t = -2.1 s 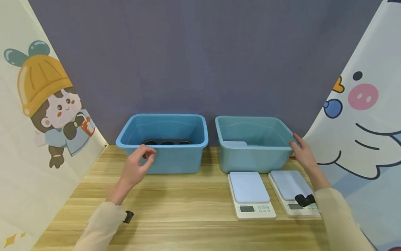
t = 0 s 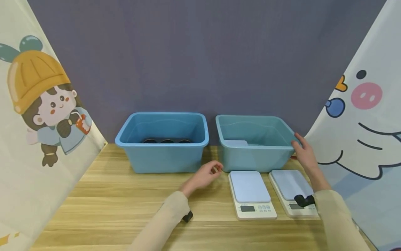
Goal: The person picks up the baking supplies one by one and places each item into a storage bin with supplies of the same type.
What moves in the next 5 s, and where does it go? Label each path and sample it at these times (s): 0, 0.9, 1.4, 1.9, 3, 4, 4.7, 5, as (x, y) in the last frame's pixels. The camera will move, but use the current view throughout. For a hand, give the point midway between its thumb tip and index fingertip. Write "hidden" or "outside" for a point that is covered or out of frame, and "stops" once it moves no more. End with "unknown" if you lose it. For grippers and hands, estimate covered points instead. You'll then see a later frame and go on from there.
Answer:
white digital kitchen scale: (251, 193) (251, 193) (252, 194) (251, 195) (247, 188) (251, 162) (256, 142) (258, 134)
left hand: (224, 172) (232, 175) (237, 182) (236, 180) (239, 170) (239, 144) (242, 124) (245, 117)

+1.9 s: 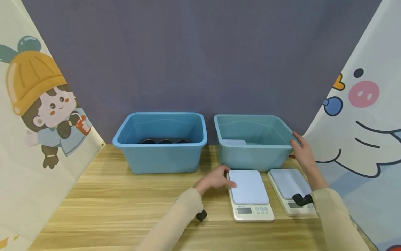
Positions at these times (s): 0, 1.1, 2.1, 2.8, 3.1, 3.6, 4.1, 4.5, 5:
white digital kitchen scale: (250, 194) (246, 187) (251, 161) (255, 141) (258, 133) (259, 120) (256, 114) (250, 120) (248, 132)
left hand: (235, 180) (237, 170) (238, 144) (240, 123) (243, 116) (244, 104) (244, 100) (241, 106) (242, 121)

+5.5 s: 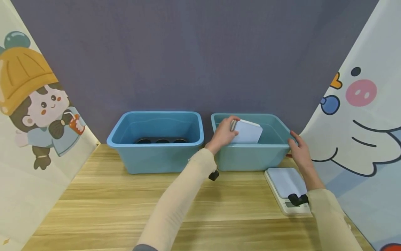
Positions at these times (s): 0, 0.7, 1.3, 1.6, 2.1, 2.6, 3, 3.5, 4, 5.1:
white digital kitchen scale: (246, 135) (233, 140) stops
left hand: (242, 125) (243, 130) (248, 133) (256, 135) (269, 142) (276, 150) (278, 159) (279, 168) (280, 176) (271, 179)

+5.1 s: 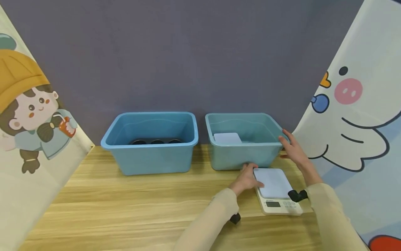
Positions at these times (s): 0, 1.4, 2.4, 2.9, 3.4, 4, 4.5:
white digital kitchen scale: (276, 190) (273, 191) (266, 189) (263, 187) (262, 185) (260, 181) (260, 174)
left hand: (265, 177) (258, 180) (254, 176) (253, 173) (253, 171) (253, 167) (252, 160)

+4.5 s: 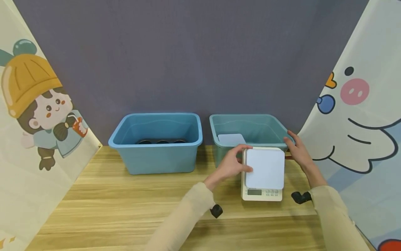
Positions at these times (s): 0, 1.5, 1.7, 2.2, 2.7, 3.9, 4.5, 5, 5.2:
white digital kitchen scale: (263, 174) (256, 141) (256, 138) (255, 128) (255, 119) (245, 123) (242, 130) (239, 130) (238, 130)
left hand: (256, 160) (246, 128) (246, 124) (245, 114) (244, 105) (238, 110) (237, 118) (230, 118) (229, 119)

